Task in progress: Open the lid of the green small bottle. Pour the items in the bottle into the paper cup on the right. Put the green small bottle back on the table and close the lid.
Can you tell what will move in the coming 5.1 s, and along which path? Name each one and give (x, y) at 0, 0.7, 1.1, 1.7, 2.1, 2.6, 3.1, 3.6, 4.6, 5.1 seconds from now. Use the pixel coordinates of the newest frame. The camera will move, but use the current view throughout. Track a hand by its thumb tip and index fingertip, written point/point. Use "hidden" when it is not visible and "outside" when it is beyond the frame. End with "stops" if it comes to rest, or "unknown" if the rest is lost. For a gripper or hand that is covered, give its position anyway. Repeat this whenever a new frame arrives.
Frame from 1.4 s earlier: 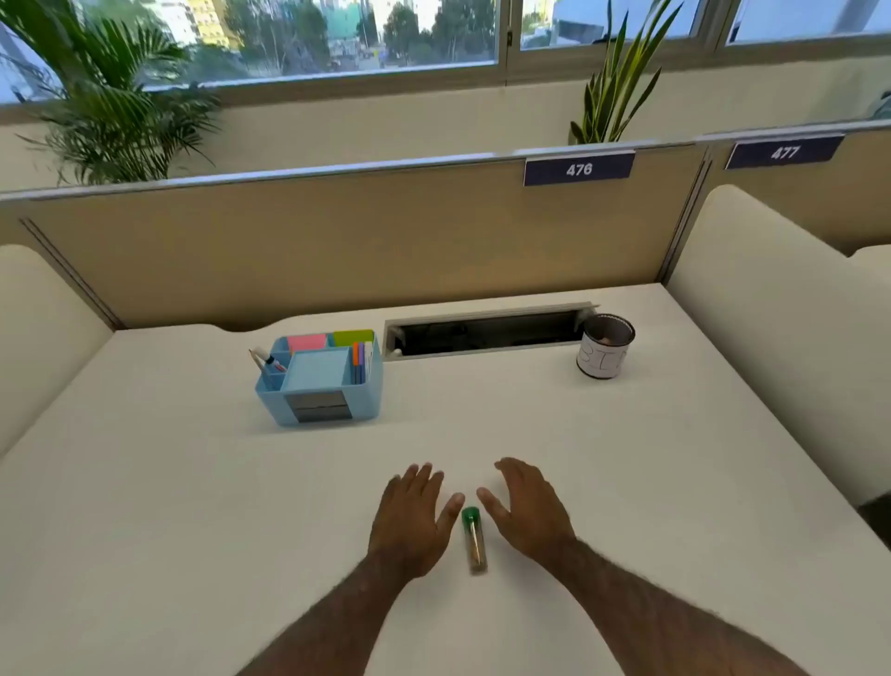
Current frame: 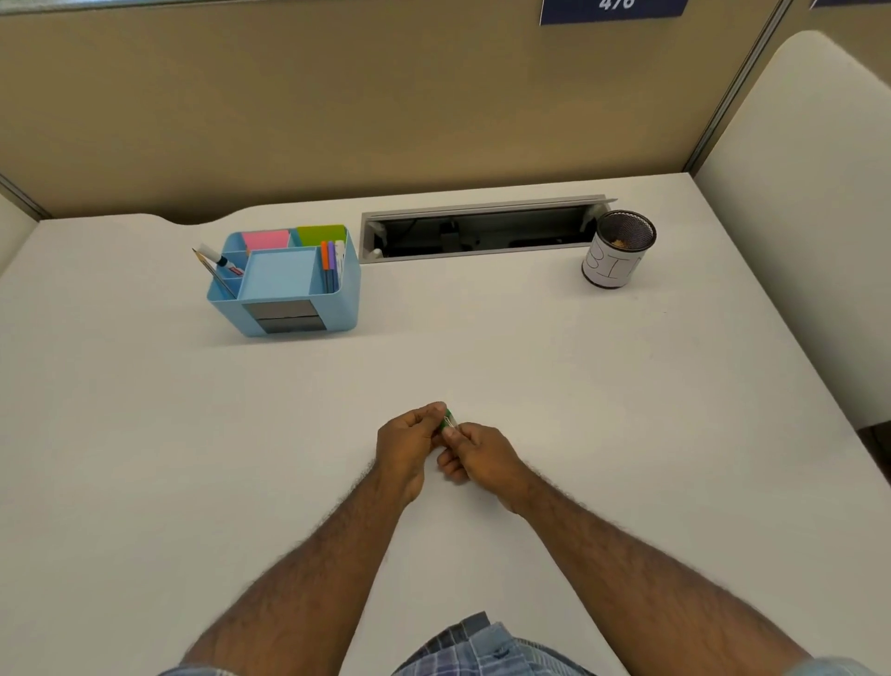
small clear bottle: (452, 429) (448, 413) (538, 310) (647, 224) (644, 222) (637, 223) (632, 226) (624, 208) (445, 387) (443, 387)
green bottle cap: (447, 414) (434, 392) (421, 375) (423, 374) (423, 375) (425, 377) stops
left hand: (445, 411)/(445, 413) (429, 380)/(435, 389) (417, 364)/(424, 372) (418, 363)/(423, 369) (418, 363)/(421, 370) (420, 363)/(422, 370) (420, 364)/(422, 370) (420, 364)/(425, 369) (422, 366)/(422, 367) (425, 371)/(427, 372)
right hand: (448, 428)/(438, 449) (450, 426)/(441, 421) (531, 322)/(535, 303) (650, 233)/(657, 206) (648, 225)/(652, 213) (642, 229)/(646, 211) (644, 236)/(640, 225) (623, 199)/(617, 211) (456, 388)/(447, 396) (447, 386)/(443, 392)

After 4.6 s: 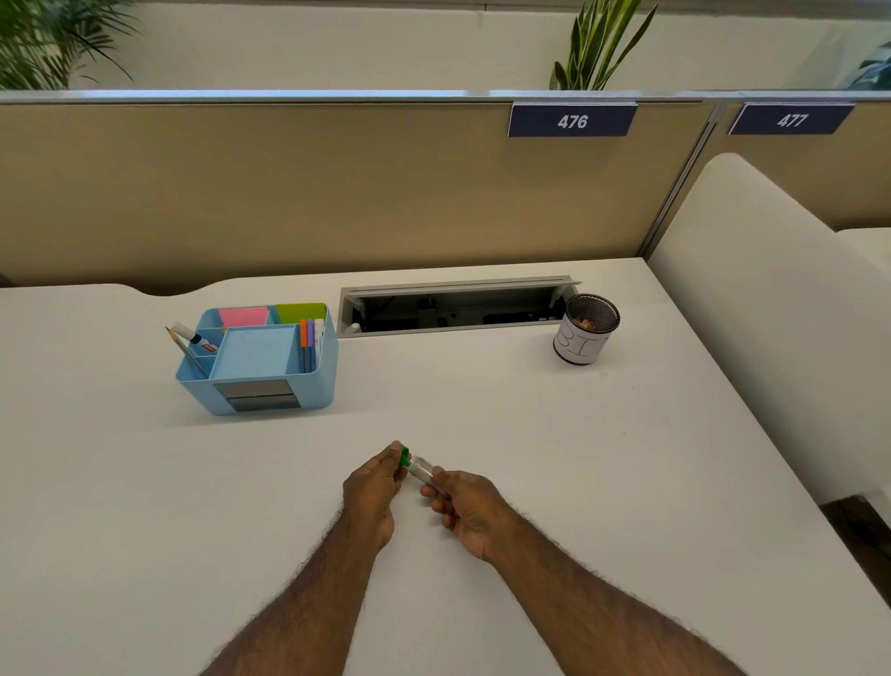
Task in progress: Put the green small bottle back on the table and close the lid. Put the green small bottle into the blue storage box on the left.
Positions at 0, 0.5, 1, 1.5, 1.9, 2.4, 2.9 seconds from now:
small clear bottle: (423, 471) (421, 470) (422, 472) (391, 421) (291, 343) (246, 351) (248, 354)
green bottle cap: (405, 457) (409, 458) (409, 464) (388, 410) (315, 340) (271, 348) (271, 351)
left hand: (399, 448)/(399, 448) (403, 453)/(404, 453) (402, 457)/(406, 455) (359, 409)/(345, 401) (271, 397)/(241, 368) (276, 402)/(241, 368) (280, 396)/(241, 362)
right hand: (435, 472)/(426, 481) (426, 470)/(421, 477) (417, 471)/(421, 472) (383, 437)/(395, 423) (299, 358)/(308, 335) (258, 352)/(267, 334) (278, 349)/(301, 324)

